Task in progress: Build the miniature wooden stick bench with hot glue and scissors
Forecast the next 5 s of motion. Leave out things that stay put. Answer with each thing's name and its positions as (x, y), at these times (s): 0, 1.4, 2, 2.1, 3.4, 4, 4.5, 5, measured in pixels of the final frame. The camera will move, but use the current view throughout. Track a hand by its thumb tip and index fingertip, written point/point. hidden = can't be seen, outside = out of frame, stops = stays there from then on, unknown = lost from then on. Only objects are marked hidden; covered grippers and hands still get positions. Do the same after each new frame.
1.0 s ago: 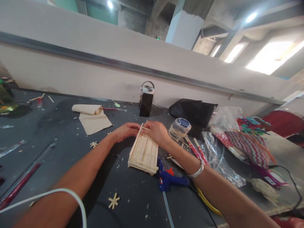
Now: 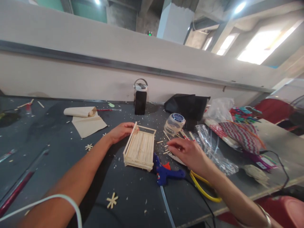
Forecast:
yellow-handled scissors: (194, 178) (159, 149) stops
left hand: (138, 132)/(138, 131) (138, 132)/(137, 131) (138, 132)/(138, 130) (138, 132)/(138, 130) (138, 129)/(138, 129) (142, 125)/(140, 129) stops
right hand: (170, 145)/(167, 146) (162, 151)/(159, 143) (159, 149)/(158, 142) (160, 149)/(157, 142) (160, 148)/(158, 144) (159, 148)/(157, 145) (160, 149)/(157, 145) (156, 148)/(158, 147)

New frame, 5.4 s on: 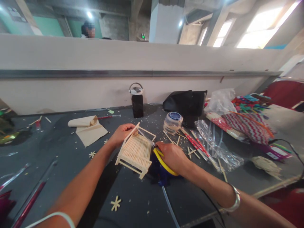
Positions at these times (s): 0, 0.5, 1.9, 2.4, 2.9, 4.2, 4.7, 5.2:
miniature wooden stick bench: (136, 151) (143, 158) (116, 141) (112, 139) (115, 141) hidden (120, 145) (120, 146)
yellow-handled scissors: (156, 151) (165, 157) hidden (133, 150) (135, 148) (145, 147) (142, 143) (141, 143)
left hand: (139, 129)/(138, 133) (145, 128)/(144, 131) (116, 127)/(116, 128) (117, 123)/(117, 125) (117, 122)/(117, 125) unknown
right hand: (158, 151)/(157, 149) (166, 159)/(164, 157) unknown

